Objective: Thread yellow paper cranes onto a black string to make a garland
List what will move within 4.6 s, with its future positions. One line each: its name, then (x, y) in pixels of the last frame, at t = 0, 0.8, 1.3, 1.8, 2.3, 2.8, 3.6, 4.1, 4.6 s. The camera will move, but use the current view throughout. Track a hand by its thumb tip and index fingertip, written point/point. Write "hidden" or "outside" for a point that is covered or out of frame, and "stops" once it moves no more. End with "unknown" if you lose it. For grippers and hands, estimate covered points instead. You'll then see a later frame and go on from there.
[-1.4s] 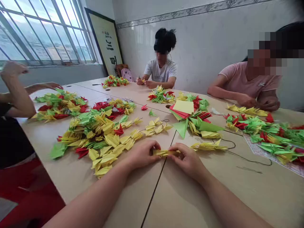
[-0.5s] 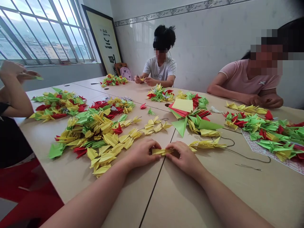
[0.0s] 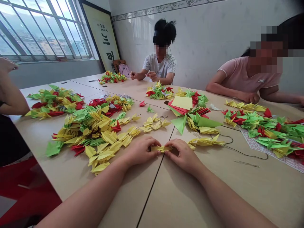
right hand: (166, 152)/(165, 148) (166, 151)/(165, 148) (166, 151)/(165, 148) (166, 151)/(165, 148) (166, 152)/(165, 148) (166, 151)/(165, 148) (170, 146)/(169, 143) (167, 151)/(166, 145) (167, 151)/(166, 147)

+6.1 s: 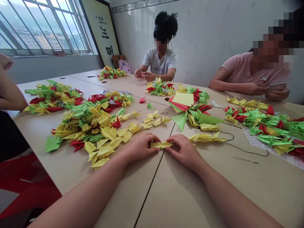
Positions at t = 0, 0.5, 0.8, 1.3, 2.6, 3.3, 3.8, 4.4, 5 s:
left hand: (160, 150)/(159, 143) (159, 150)/(160, 143) (160, 150)/(159, 143) (160, 150)/(160, 143) (158, 151)/(156, 138) (155, 145)/(154, 139) stops
right hand: (166, 147)/(166, 142) (167, 146)/(166, 143) (167, 146)/(166, 144) (167, 146)/(164, 144) (186, 132)/(181, 132) (169, 144)/(169, 138) (169, 145)/(169, 142) (169, 145)/(169, 141) (170, 145)/(168, 139)

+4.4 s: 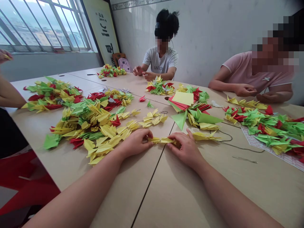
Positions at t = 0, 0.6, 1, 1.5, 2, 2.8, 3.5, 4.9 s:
left hand: (153, 143)/(152, 140) (153, 144)/(153, 139) (154, 145)/(153, 140) (155, 147)/(153, 142) (155, 147)/(154, 142) (157, 148)/(157, 141) stops

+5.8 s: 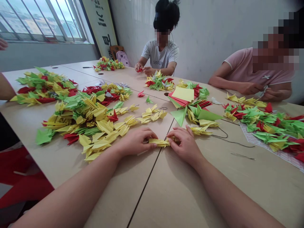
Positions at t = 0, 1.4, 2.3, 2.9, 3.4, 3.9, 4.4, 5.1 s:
yellow paper crane garland on black string: (162, 143) (160, 141) (165, 136) (162, 137) stops
left hand: (157, 145)/(158, 140) (156, 145)/(157, 137) (153, 140)/(151, 136) (154, 142)/(153, 137) stops
right hand: (170, 139)/(167, 139) (164, 144)/(163, 142) (171, 139)/(168, 134) (170, 139)/(167, 136) (170, 139)/(167, 136) (171, 139)/(168, 136) (169, 139)/(166, 136) (168, 141)/(165, 137)

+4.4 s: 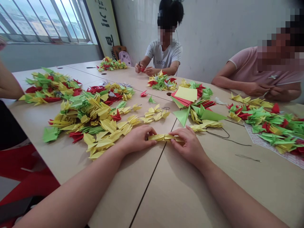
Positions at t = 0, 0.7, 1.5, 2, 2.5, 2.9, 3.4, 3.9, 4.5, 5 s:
yellow paper crane garland on black string: (164, 137) (164, 139) (161, 145) (162, 143) (163, 144) (165, 144) (170, 140) (165, 141) (167, 142) (164, 144)
left hand: (157, 142)/(156, 136) (157, 142)/(156, 137) (162, 151)/(160, 142) (160, 146)/(156, 141) (161, 140)/(158, 139) (165, 139)/(161, 135) (163, 145)/(161, 142) (159, 140)/(158, 138) (157, 141)/(157, 139) (158, 143)/(158, 141)
right hand: (172, 139)/(169, 135) (170, 141)/(167, 137) (165, 147)/(161, 142) (169, 145)/(168, 143) (172, 143)/(169, 144) (172, 143)/(170, 145) (170, 143)/(168, 139) (173, 144)/(169, 140) (174, 142)/(170, 142) (173, 144)/(169, 144)

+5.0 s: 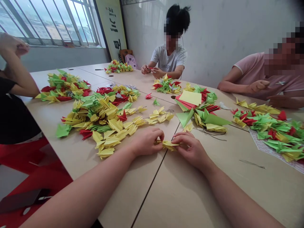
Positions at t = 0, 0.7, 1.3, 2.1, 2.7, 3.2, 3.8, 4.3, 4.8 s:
yellow paper crane garland on black string: (168, 145) (166, 142) (165, 141) (165, 142) (165, 141) (165, 141) (165, 141) (166, 141) (172, 139)
left hand: (162, 144)/(162, 142) (167, 147)/(163, 142) (165, 147)/(160, 141) (166, 149)/(162, 142) (167, 147)/(162, 141) (167, 146)/(162, 141) (167, 146)/(162, 141) stops
right hand: (176, 145)/(173, 145) (175, 144)/(174, 145) (170, 146)/(171, 142) (170, 147)/(170, 145) (171, 146)/(170, 144) (172, 144)/(171, 143) (172, 144)/(171, 142) (178, 145)/(172, 134) (176, 141)/(174, 138)

